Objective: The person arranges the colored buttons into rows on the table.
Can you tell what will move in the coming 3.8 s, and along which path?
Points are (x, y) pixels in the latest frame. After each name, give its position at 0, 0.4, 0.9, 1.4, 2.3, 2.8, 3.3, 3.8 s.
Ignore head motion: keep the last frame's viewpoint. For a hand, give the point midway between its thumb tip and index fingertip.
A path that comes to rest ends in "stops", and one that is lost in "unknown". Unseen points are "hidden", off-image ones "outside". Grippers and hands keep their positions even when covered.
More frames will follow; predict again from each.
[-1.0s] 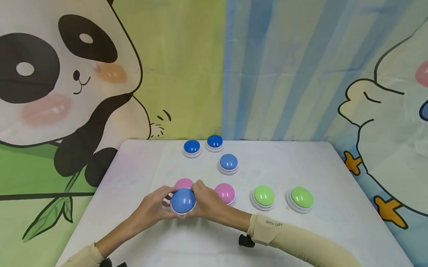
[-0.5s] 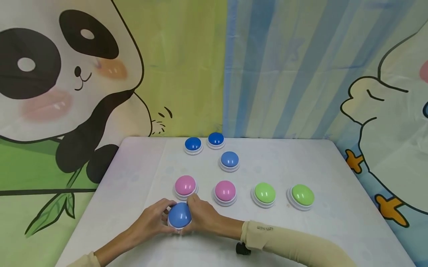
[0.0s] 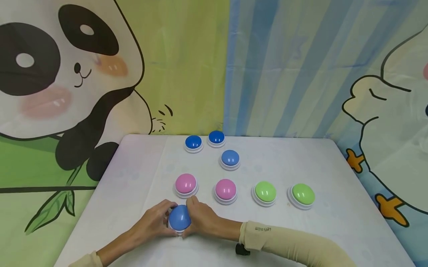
left hand: (176, 222) (176, 223) (176, 222) (178, 206) (219, 160) (225, 162) stops
right hand: (182, 223) (182, 224) (182, 224) (191, 208) (230, 160) stops

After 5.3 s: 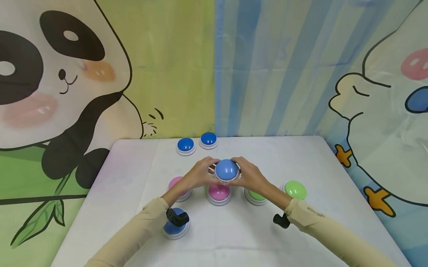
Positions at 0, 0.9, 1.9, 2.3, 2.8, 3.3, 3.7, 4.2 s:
light blue button: (227, 171) (222, 206) (219, 221) (219, 224) stops
left hand: (221, 174) (216, 209) (214, 225) (214, 228) (215, 229) (211, 228) (202, 218) (200, 196)
right hand: (226, 173) (223, 210) (218, 225) (219, 228) (218, 228) (219, 229) (225, 216) (216, 194)

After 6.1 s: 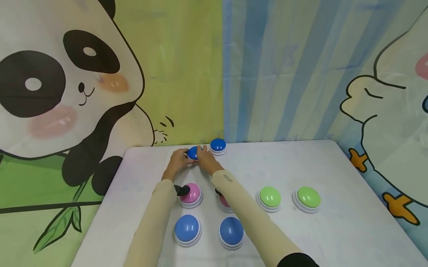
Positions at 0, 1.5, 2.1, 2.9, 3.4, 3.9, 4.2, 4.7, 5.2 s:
dark blue button: (195, 154) (226, 172) (248, 188) (285, 199) (289, 221) (286, 232) stops
left hand: (192, 158) (222, 176) (243, 191) (279, 202) (282, 225) (278, 235) stops
right hand: (196, 154) (229, 176) (251, 193) (287, 205) (288, 230) (284, 239) (282, 240) stops

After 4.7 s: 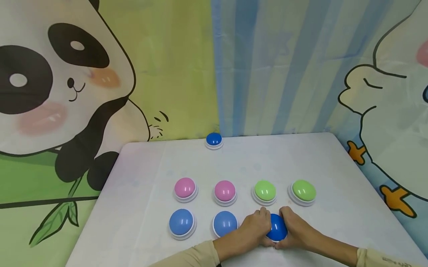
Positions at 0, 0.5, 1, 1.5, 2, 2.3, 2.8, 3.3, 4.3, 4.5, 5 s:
dark blue button: (276, 228) (275, 231) (268, 232) stops
dark blue button: (214, 140) (214, 140) (214, 140) (214, 140) (214, 140) (212, 141) (213, 141) (211, 140) (210, 144) (211, 147) (216, 170)
left hand: (270, 231) (269, 232) (261, 216) (231, 179) (205, 145) (205, 141) (210, 142) (207, 143) (204, 148) (205, 152) (210, 175)
right hand: (275, 235) (273, 234) (277, 223) (241, 185) (217, 138) (213, 141) (215, 143) (213, 141) (212, 146) (213, 149) (219, 174)

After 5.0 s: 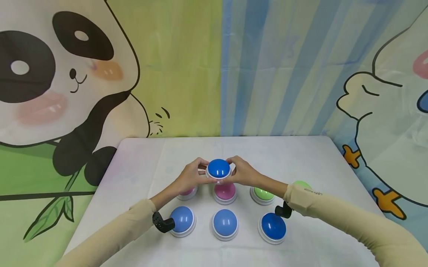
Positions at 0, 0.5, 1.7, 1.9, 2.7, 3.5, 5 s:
dark blue button: (219, 169) (229, 179) (260, 217) (267, 218) (288, 221) (312, 221) (316, 230)
left hand: (212, 173) (221, 183) (251, 220) (260, 221) (281, 225) (305, 221) (309, 232)
right hand: (221, 172) (229, 183) (260, 222) (268, 224) (289, 227) (312, 225) (315, 234)

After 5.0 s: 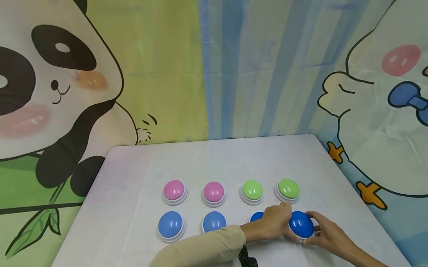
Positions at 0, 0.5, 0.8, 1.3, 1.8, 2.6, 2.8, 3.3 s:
left hand: (295, 228) (294, 229) (291, 230) (284, 211) (246, 201) (149, 190) (130, 196) (113, 197)
right hand: (302, 230) (301, 229) (300, 231) (294, 216) (270, 213) (302, 183) (312, 181) (317, 181)

